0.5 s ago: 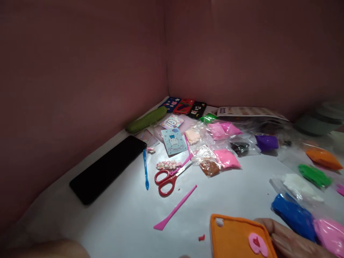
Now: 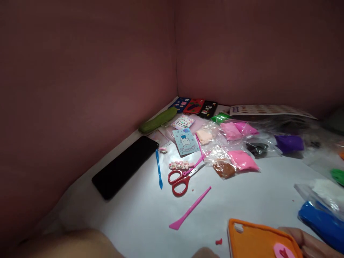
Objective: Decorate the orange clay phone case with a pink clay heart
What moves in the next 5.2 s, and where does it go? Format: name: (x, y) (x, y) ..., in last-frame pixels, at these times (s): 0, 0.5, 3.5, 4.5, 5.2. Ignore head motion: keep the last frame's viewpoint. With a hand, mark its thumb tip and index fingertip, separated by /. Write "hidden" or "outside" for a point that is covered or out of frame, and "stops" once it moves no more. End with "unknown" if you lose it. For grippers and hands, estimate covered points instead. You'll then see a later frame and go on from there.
blue plastic sculpting knife: hidden (224, 182) (230, 210) (230, 214) outside

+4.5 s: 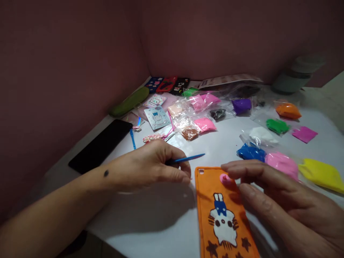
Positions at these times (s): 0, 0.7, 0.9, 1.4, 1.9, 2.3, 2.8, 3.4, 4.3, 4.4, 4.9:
blue plastic sculpting knife: (180, 160) (198, 179) (198, 178) (199, 180) (202, 187) (192, 161) (184, 159) (173, 168) (178, 169) stops
left hand: (193, 180)/(187, 185) (229, 205)/(208, 218) (221, 203)/(217, 215) (218, 206)/(213, 215) (222, 210)/(207, 218) (214, 175)/(185, 182) (193, 174)/(180, 185) (174, 172)/(172, 176) (182, 213)/(187, 195) (185, 219)/(188, 198) (188, 225)/(192, 198)
right hand: (238, 192)/(226, 171) (230, 213)/(210, 205) (226, 205)/(209, 203) (227, 217)/(211, 206) (237, 211)/(222, 211) (233, 197)/(227, 197) (235, 199)/(228, 197) (240, 203)/(236, 203) (237, 205)/(232, 203) stops

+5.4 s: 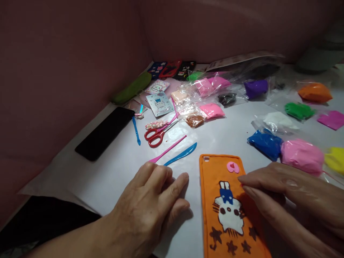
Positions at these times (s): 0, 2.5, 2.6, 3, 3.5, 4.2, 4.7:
blue plastic sculpting knife: (180, 156) (180, 156) (180, 156) (180, 156) (180, 156) (189, 153) (165, 157)
left hand: (187, 202)/(193, 182) (187, 203)/(194, 200) (186, 200)/(192, 200) (173, 189)/(186, 184) (174, 156)/(176, 160) (171, 159)/(175, 160) (172, 155)/(176, 160)
right hand: (246, 192)/(236, 186) (255, 186)/(252, 187) (258, 187)/(252, 186) unknown

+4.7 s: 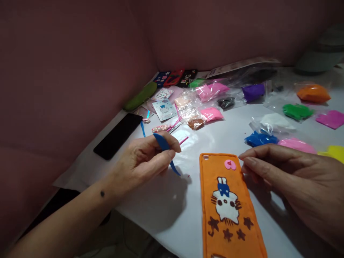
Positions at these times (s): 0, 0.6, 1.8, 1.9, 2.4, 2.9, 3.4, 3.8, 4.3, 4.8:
blue plastic sculpting knife: (167, 153) (166, 158) (167, 163) (167, 163) (169, 164) (170, 164) (170, 163) (167, 160) (177, 144) (215, 154)
left hand: (173, 151)/(176, 156) (174, 163)/(177, 169) (175, 170)/(178, 174) (174, 169)/(178, 173) (174, 170)/(179, 174) (174, 171)/(179, 173) (174, 171)/(180, 173) (172, 168)/(178, 173) (188, 154)/(191, 161) (218, 161)/(226, 161)
right hand: (242, 158)/(241, 165) (240, 151)/(241, 165) (237, 151)/(239, 163) (237, 151)/(239, 164) (237, 150)/(238, 162) (237, 150)/(238, 163) (239, 151)/(244, 166) stops

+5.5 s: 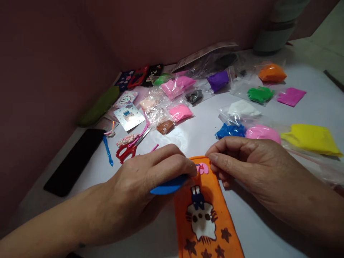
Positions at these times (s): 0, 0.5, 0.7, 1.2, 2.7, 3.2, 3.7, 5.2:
blue plastic sculpting knife: (172, 186) (171, 189) (172, 189) (173, 190) (154, 200) (155, 201) (158, 197) (166, 186)
left hand: (177, 179)/(194, 183) (177, 183)/(195, 184) (177, 183)/(194, 183) (179, 183)/(194, 184) (171, 215)/(179, 196) (172, 212)/(181, 200) (172, 198)/(186, 195) (175, 184)/(189, 179)

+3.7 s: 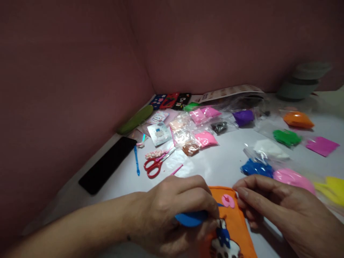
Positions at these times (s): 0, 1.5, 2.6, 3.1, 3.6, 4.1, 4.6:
blue plastic sculpting knife: (196, 217) (201, 208) (202, 209) (201, 210) (201, 212) stops
left hand: (211, 221)/(223, 222) (207, 208)/(222, 207) (210, 208)/(225, 207) (207, 206)/(224, 208) (210, 211)/(227, 210) (211, 212)/(231, 211) (212, 213)/(227, 212)
right hand: (232, 186)/(232, 203) (233, 186)/(233, 196) stops

